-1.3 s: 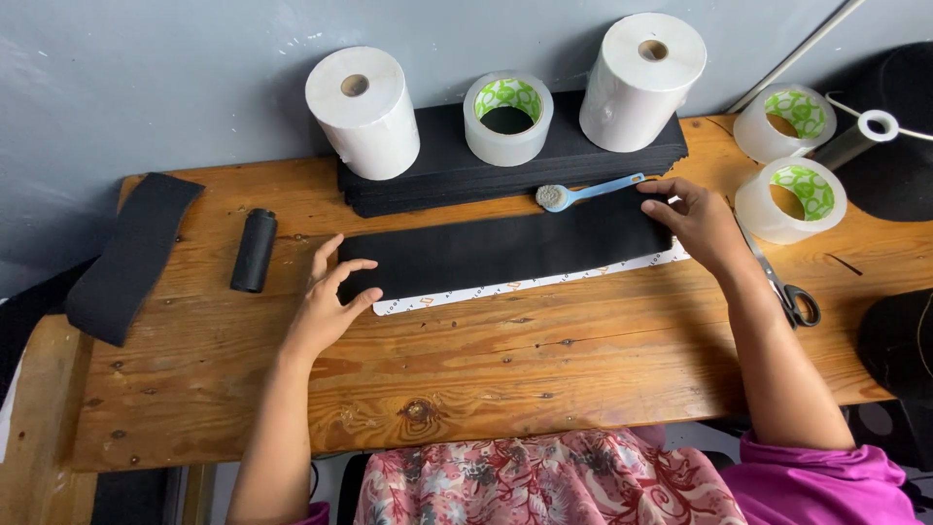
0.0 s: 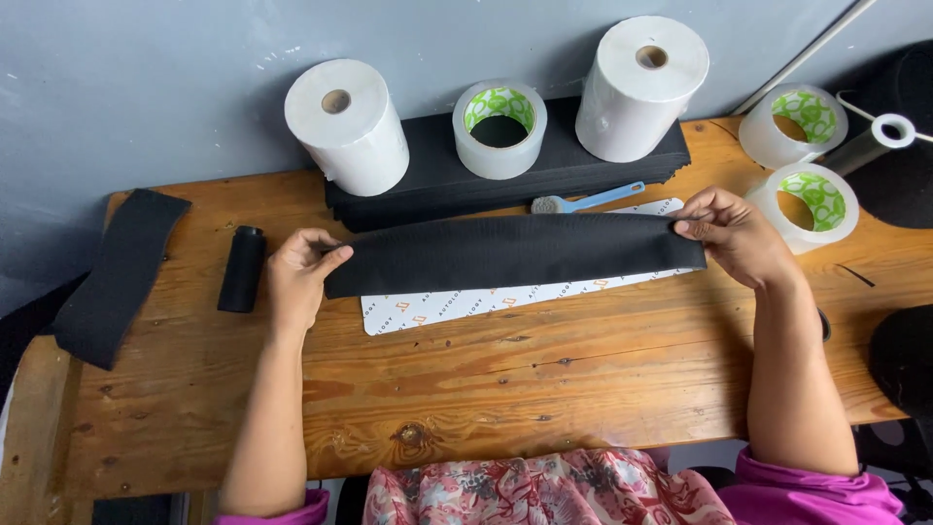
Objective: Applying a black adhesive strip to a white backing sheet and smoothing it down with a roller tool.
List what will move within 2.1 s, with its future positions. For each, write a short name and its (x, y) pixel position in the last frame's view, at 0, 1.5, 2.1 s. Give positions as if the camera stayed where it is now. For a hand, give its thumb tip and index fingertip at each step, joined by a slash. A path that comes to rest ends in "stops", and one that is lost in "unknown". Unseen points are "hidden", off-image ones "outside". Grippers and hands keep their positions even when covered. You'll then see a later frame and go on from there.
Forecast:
long black adhesive strip: (515, 251) (499, 220) (499, 228)
left hand: (349, 249)/(333, 242) (325, 258)/(319, 232) (326, 256)/(317, 259)
right hand: (680, 228)/(690, 218) (664, 224)/(666, 185) (670, 208)/(675, 212)

